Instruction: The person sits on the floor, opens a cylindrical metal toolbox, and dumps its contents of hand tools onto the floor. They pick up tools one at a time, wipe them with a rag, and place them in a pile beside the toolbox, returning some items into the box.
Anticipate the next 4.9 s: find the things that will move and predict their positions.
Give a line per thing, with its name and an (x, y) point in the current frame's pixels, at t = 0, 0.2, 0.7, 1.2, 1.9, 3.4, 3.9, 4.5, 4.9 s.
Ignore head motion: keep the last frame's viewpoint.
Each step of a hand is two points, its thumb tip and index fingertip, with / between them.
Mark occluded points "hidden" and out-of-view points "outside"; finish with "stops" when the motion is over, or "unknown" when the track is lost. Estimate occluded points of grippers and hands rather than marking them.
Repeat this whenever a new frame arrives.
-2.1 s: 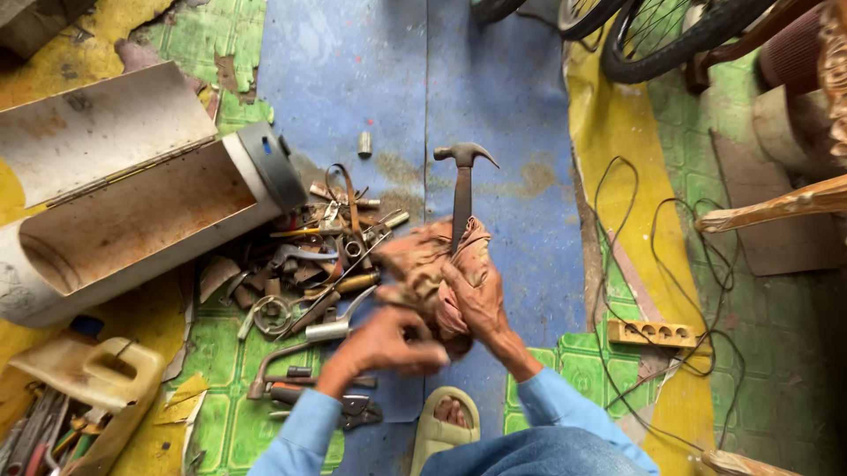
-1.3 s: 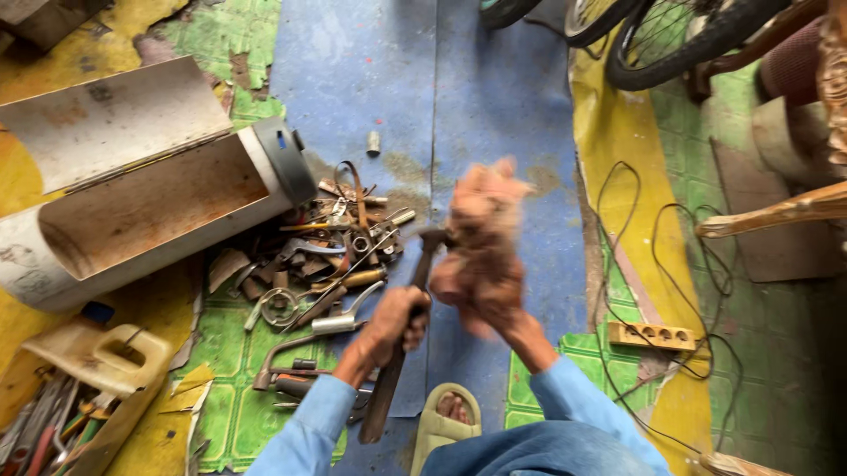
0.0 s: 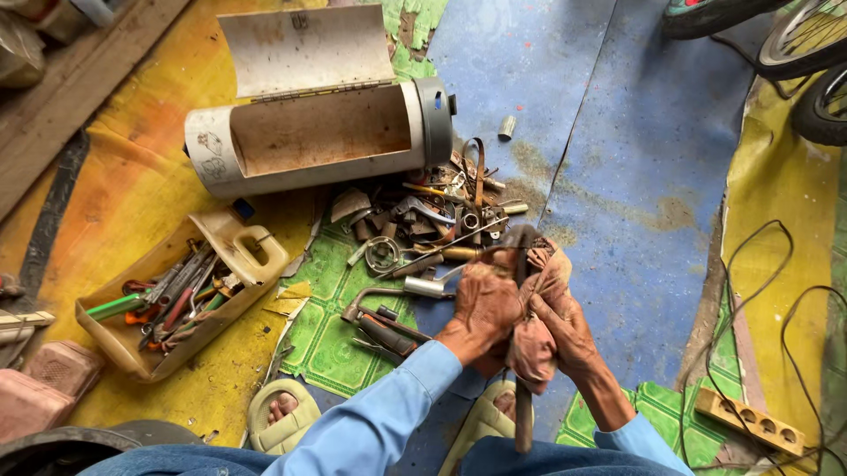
claw hammer: (524, 337) (533, 333) (546, 260) (570, 309) (583, 333) stops
dirty pink rag: (532, 317) (528, 312) (531, 315) (758, 365) (531, 323) (535, 322) (528, 323) (524, 323) (522, 317)
long shiny metal socket: (423, 286) (423, 286) (423, 286) (423, 286) (439, 284) (521, 309) (529, 293) (519, 290) hidden
left hand: (538, 279)/(508, 287) (528, 261)/(513, 262) (471, 196)/(470, 206) (494, 301)/(492, 305) (433, 302)/(431, 287) (518, 317)/(526, 316) (514, 309)/(518, 308) (507, 301)/(519, 309) (507, 296)/(498, 297)
right hand: (534, 301)/(522, 285) (524, 296)/(520, 274) (537, 329)/(538, 304) (769, 354)/(771, 319) (545, 311)/(543, 299) (546, 290)/(547, 275) (529, 299)/(526, 279) (535, 294)/(528, 285) (514, 304)/(517, 294)

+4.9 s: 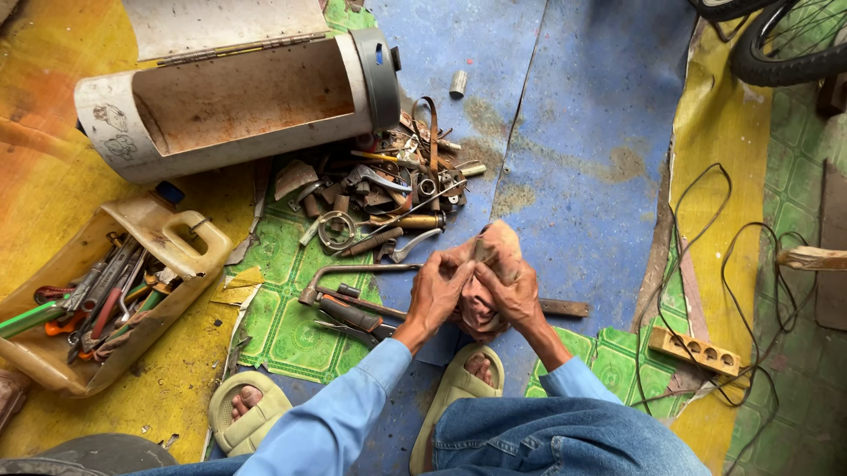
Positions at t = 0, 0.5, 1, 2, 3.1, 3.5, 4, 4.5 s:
dirty pink rag: (487, 280) (474, 274) (469, 284) (486, 288) (488, 306) (490, 305) (497, 291) (474, 253)
long shiny metal socket: hidden hidden hidden (457, 261) (302, 111) (290, 111) stops
small translucent plastic bag: (295, 176) (295, 176) (295, 176) (295, 176) (295, 176) (293, 176) (386, 188) (458, 227)
left hand: (471, 261)/(462, 263) (453, 250)/(464, 256) (457, 260)/(459, 269) (457, 267)/(456, 253) (287, 129)/(270, 105) (291, 184)/(281, 180) (360, 177)/(367, 188) (453, 226)/(456, 240)
right hand: (477, 269)/(480, 258) (460, 283)/(465, 252) (466, 280)/(470, 266) (499, 257)/(498, 251) (504, 283)/(517, 275) (504, 284)/(517, 275) (526, 263)/(524, 273) (471, 253)/(471, 235)

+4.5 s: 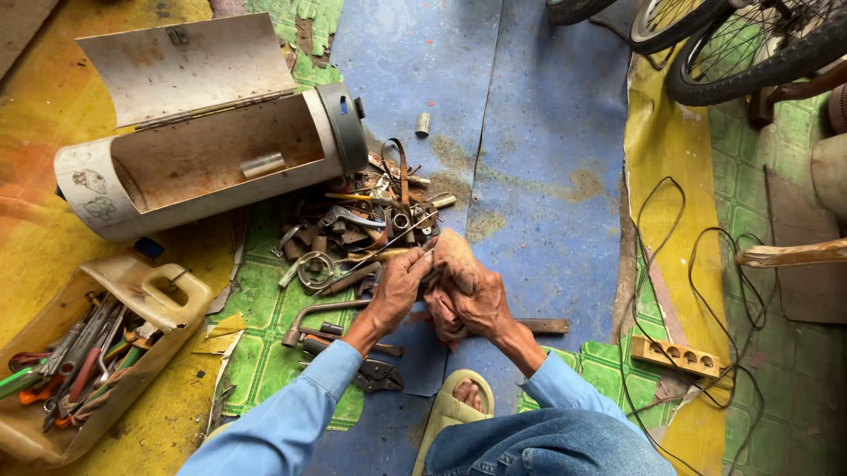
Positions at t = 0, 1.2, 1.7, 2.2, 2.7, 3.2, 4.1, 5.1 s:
dirty pink rag: (450, 280) (472, 285) (465, 285) (470, 273) (439, 272) (485, 304) (481, 313) (448, 295)
small translucent plastic bag: (431, 257) (445, 228) (456, 240) (449, 249) (408, 254) (277, 171) (302, 135) (302, 135)
silver brake lever with clamp: (347, 216) (347, 216) (347, 216) (347, 216) hidden hidden (354, 223) (425, 274)
left hand: (428, 256)/(432, 269) (434, 263)/(438, 263) (438, 270)/(444, 269) (437, 262)/(447, 253) (418, 260)/(429, 277) (283, 169)/(304, 171) (340, 233)/(330, 222) (410, 253)/(410, 261)
right hand: (447, 281)/(446, 263) (477, 264)/(481, 242) (481, 265)/(471, 243) (458, 272)/(461, 262) (449, 299)/(441, 272) (508, 287)/(516, 287) (503, 303)/(507, 299) (456, 292)/(454, 289)

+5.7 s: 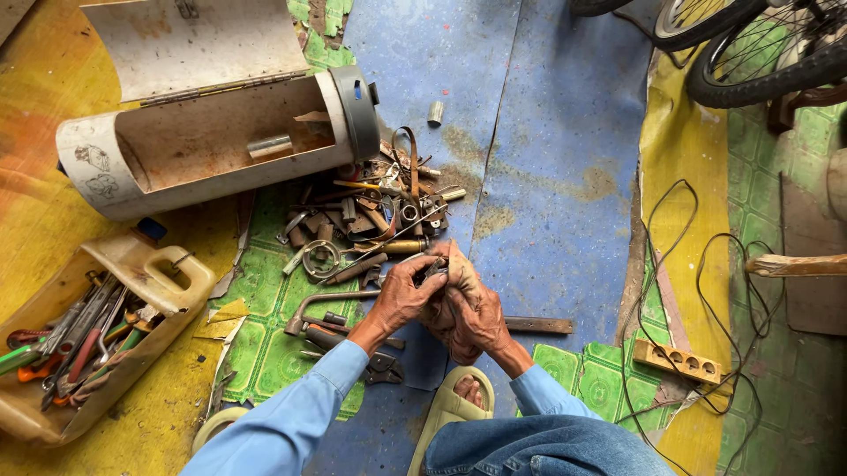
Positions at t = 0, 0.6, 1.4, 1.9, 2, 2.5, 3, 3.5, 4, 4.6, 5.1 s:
dirty pink rag: (455, 297) (453, 293) (458, 284) (474, 295) (470, 296) (460, 312) (481, 303) (482, 304) (482, 304) (478, 291) (453, 284)
silver brake lever with clamp: (434, 270) (437, 257) (438, 275) (456, 306) (444, 297) (429, 308) (299, 185) (204, 154) (213, 165) stops
blue-grey brake lever: (399, 268) (399, 268) (399, 268) (399, 268) (399, 268) (399, 268) (399, 268) (399, 268) (399, 268) (401, 274) (426, 292)
left hand: (442, 276)/(441, 260) (435, 258)/(439, 244) (443, 292)/(443, 267) (444, 280)/(450, 280) (436, 274)/(446, 279) (430, 276)/(437, 302) (317, 188)/(296, 175) (258, 162)/(243, 134) (374, 294)/(389, 271) (390, 289)/(387, 274) (432, 301)/(430, 296)
right hand: (452, 291)/(449, 276) (451, 283)/(449, 269) (455, 290)/(459, 269) (474, 280)/(470, 272) (469, 282)/(466, 273) (449, 304)/(447, 285) (493, 297)/(504, 290) (493, 298)/(507, 295) (492, 295)/(506, 295) (484, 292)/(488, 278) (439, 329)/(436, 292)

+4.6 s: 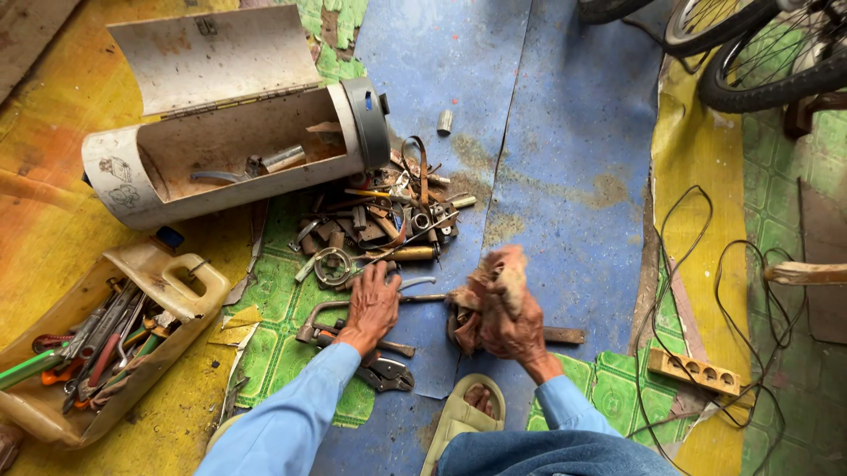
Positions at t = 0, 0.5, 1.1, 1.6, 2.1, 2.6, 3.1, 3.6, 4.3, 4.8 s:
dirty pink rag: (488, 299) (463, 292) (463, 344) (456, 302) (464, 258) (482, 256) (511, 279) (498, 303) (483, 305) (461, 286)
blue-grey brake lever: (412, 282) (436, 300) (452, 300) (431, 271) (444, 260) (459, 247) (302, 175) (225, 155) stops
thin metal ring clamp: (332, 267) (332, 267) (332, 267) (332, 267) (332, 267) (332, 267) (332, 267) (332, 267) (383, 237) (439, 266)
left hand: (400, 296)/(397, 281) (442, 308)/(440, 303) (453, 307)/(446, 292) (435, 268)/(443, 270) (465, 278)/(472, 266) (455, 253)/(457, 250) (282, 173)/(281, 174) (332, 216)/(330, 211) (379, 241)/(381, 247) (435, 270)/(440, 279)
right hand: (494, 299)/(498, 286) (449, 337)/(446, 300) (466, 309)/(461, 299) (466, 298)/(460, 293) (461, 270)/(456, 245) (497, 257)/(489, 239) (554, 251)/(548, 244) (533, 270)/(531, 278) (507, 291)/(511, 293) (474, 280)/(469, 269)

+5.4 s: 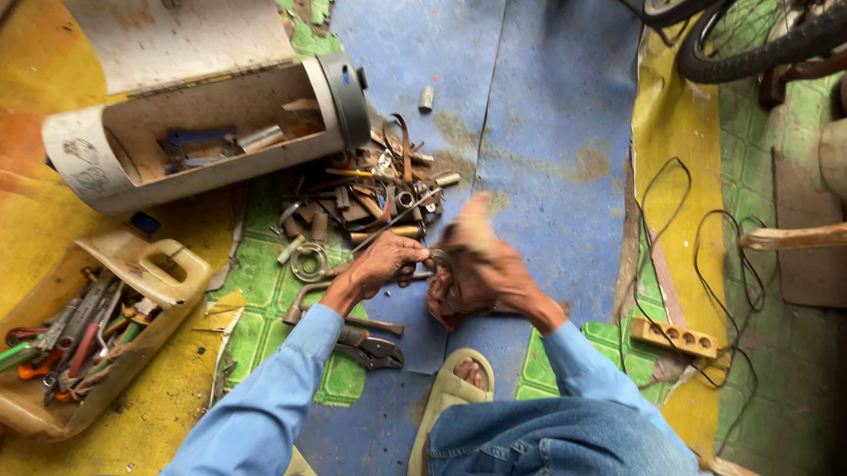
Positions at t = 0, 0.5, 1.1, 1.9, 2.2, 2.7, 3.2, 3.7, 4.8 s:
dirty pink rag: (461, 262) (453, 272) (451, 272) (515, 268) stops
thin metal ring clamp: (434, 257) (431, 238) (432, 259) (371, 260) (360, 274) (383, 281) (385, 285) (387, 284) (393, 281)
left hand: (425, 253)/(421, 266) (422, 236)/(428, 242) (430, 260)/(432, 263) (374, 253)/(373, 257) (367, 269)/(366, 273) (378, 282)/(376, 282) (381, 288)/(379, 284) stops
right hand: (476, 256)/(470, 246) (459, 254)/(460, 247) (476, 265)/(467, 257) (413, 295)/(401, 284) (409, 298)/(396, 290) (389, 281)/(395, 273) (390, 289)/(393, 281) (393, 286)/(394, 281) (397, 283)/(401, 282)

